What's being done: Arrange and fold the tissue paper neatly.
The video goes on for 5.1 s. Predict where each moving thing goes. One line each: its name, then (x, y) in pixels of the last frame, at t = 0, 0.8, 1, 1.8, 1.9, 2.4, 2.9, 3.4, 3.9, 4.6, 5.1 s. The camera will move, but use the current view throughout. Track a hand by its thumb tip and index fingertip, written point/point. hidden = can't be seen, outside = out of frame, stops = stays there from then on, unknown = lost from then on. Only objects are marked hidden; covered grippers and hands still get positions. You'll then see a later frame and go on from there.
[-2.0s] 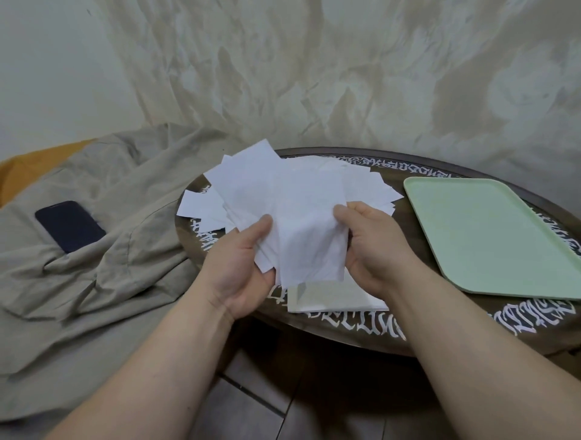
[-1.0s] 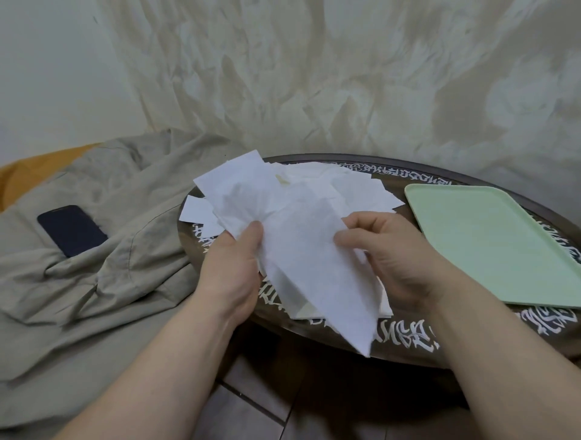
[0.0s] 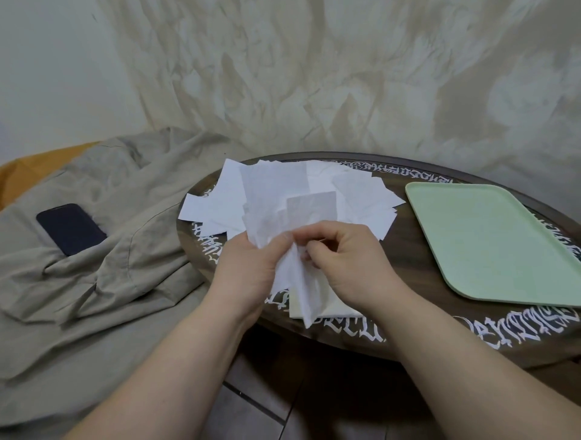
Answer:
bunch of white tissues: (290, 225) (300, 248) (300, 249) (313, 253) (312, 254) (312, 255) (310, 254) (303, 249) (308, 243) (315, 259) (308, 258)
left hand: (292, 236)/(299, 227) (293, 240)/(300, 234) (291, 237)/(298, 233) (297, 234)/(311, 237) (297, 235)/(311, 236) (297, 237)/(311, 237) (300, 242)/(308, 236) (282, 229)/(298, 225) (289, 239)/(307, 234) (273, 218)/(291, 211) (290, 234)/(307, 229)
right hand: (307, 242)/(286, 239) (317, 224)/(317, 223) (323, 215)/(318, 215) (319, 226)/(322, 232) (317, 225)/(321, 232) (314, 223)/(319, 229) (312, 223)/(316, 225) (327, 228)/(324, 231) (325, 225)/(325, 224) (340, 238)/(341, 240) (327, 236)/(319, 238)

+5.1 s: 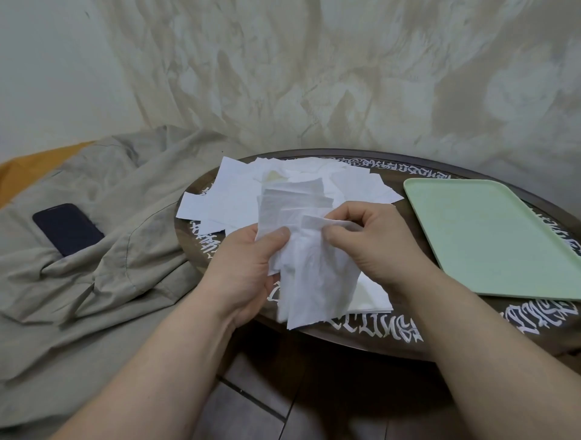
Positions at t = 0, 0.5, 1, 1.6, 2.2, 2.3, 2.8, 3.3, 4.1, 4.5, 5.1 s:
bunch of white tissues: (307, 254) (313, 261) (312, 257) (309, 258) (301, 257) (301, 255) (305, 251) (302, 238) (295, 243) (303, 255) (307, 256)
left hand: (289, 230)/(306, 226) (294, 229)/(309, 223) (297, 232)/(314, 228) (300, 242)/(319, 239) (289, 238)/(309, 229) (291, 235)/(307, 227) (283, 233)/(302, 226) (277, 228)/(283, 207) (268, 220)/(280, 209) (277, 214)/(296, 217) (284, 228)/(300, 229)
right hand: (326, 232)/(318, 234) (321, 228)/(322, 236) (314, 227)/(314, 230) (312, 225)/(309, 216) (305, 232)/(312, 235) (307, 226)/(312, 235) (324, 233)/(313, 232) (340, 224)/(332, 231) (329, 233)/(317, 236) (328, 230)/(324, 238) (341, 235)/(341, 238)

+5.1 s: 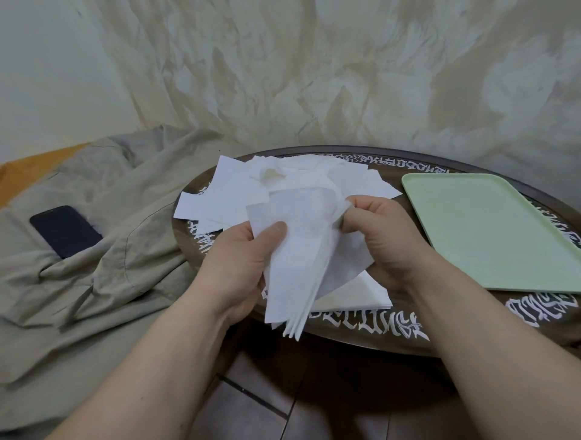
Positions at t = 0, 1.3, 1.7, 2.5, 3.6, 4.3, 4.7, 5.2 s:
bunch of white tissues: (304, 254) (286, 241) (299, 251) (300, 263) (302, 265) (309, 250) (314, 257) (314, 259)
left hand: (281, 226)/(297, 226) (275, 216)/(280, 213) (284, 220)/(296, 218) (295, 226)/(304, 228) (297, 237)/(304, 234) (264, 209)/(281, 208) (287, 223)/(307, 225) (299, 234)/(321, 228)
right hand: (337, 232)/(338, 235) (315, 240)/(297, 246) (315, 226)/(307, 228) (311, 223)/(314, 227) (307, 235)/(314, 229) (326, 218)/(333, 214) (319, 227)/(321, 221) (318, 226)/(318, 222)

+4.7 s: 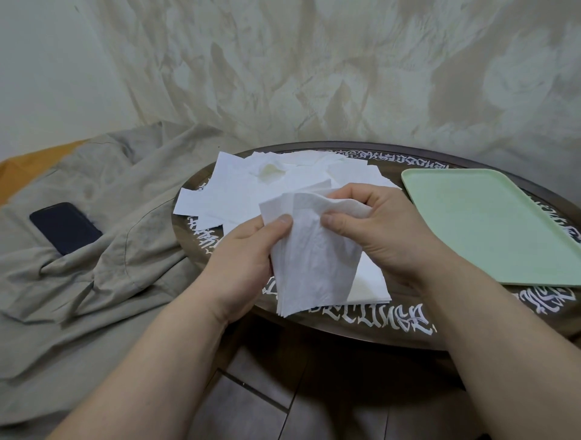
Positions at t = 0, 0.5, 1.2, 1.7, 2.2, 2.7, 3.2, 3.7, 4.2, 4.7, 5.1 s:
bunch of white tissues: (313, 251) (313, 253) (302, 240) (304, 247) (305, 253) (301, 250) (306, 258) (300, 262) (299, 251) (298, 232) (308, 256)
left hand: (286, 218)/(307, 220) (298, 228)/(320, 222) (286, 225)/(300, 216) (286, 215)/(299, 218) (282, 214)/(297, 234) (278, 207)/(279, 233) (283, 208)/(300, 226) (303, 235)/(306, 225) (296, 230)/(295, 214) (269, 206)/(288, 213) (292, 214)/(298, 237)
right hand: (318, 221)/(320, 215) (317, 221)/(317, 216) (314, 221)/(311, 208) (319, 215)/(320, 217) (310, 229)/(310, 231) (315, 232)/(314, 233) (314, 223)/(318, 229) (308, 235)/(288, 216) (309, 222)/(314, 223) (310, 214)/(313, 212) (313, 217)/(316, 222)

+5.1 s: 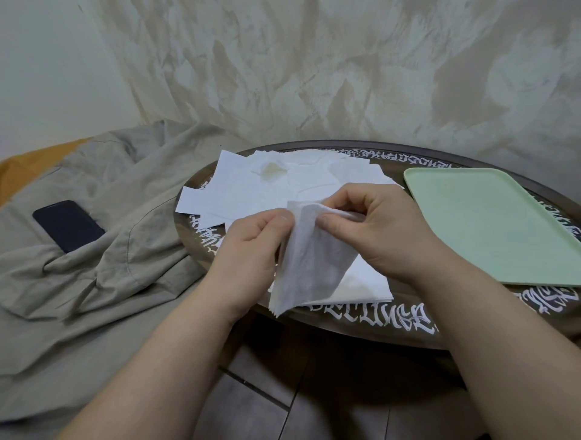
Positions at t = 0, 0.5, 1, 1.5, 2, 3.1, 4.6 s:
bunch of white tissues: (310, 254) (315, 255) (309, 237) (310, 249) (314, 221) (337, 268) (334, 272)
left hand: (295, 212)/(301, 235) (300, 216)/(318, 217) (273, 198)/(299, 200) (295, 229)/(302, 214) (274, 213)/(271, 214) (296, 276)/(287, 256) (294, 281)/(313, 267)
right hand: (316, 215)/(318, 220) (315, 214)/(319, 217) (301, 220)/(316, 183) (308, 254)/(301, 236) (341, 225)/(343, 219) (379, 268)/(373, 239) (375, 293)/(376, 284)

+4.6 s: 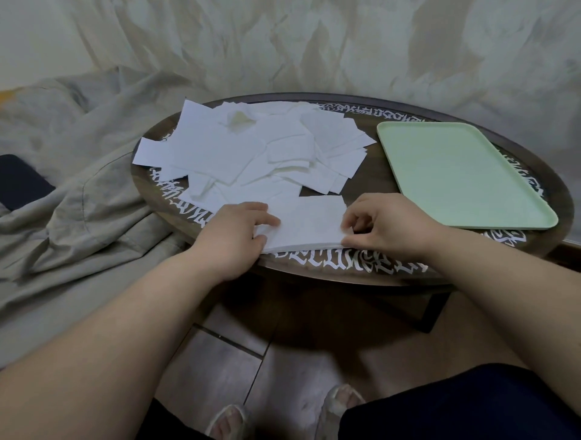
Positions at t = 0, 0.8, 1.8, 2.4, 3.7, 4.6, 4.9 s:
bunch of white tissues: (302, 223) (305, 222) (304, 222) (303, 223) (310, 234) stops
bunch of white tissues: hidden hidden hidden hidden (239, 173) (208, 69) (233, 80)
left hand: (260, 231)/(280, 217) (262, 231)/(286, 223) (262, 232)/(286, 223) (265, 238)/(285, 222) (225, 167)/(221, 171) (177, 94)/(179, 116) (185, 66)/(219, 85)
right hand: (340, 239)/(342, 231) (335, 233)/(340, 233) (342, 231)/(335, 226) (328, 228)/(332, 228) (247, 193)/(246, 170) (232, 71)/(232, 82) (244, 101)/(239, 94)

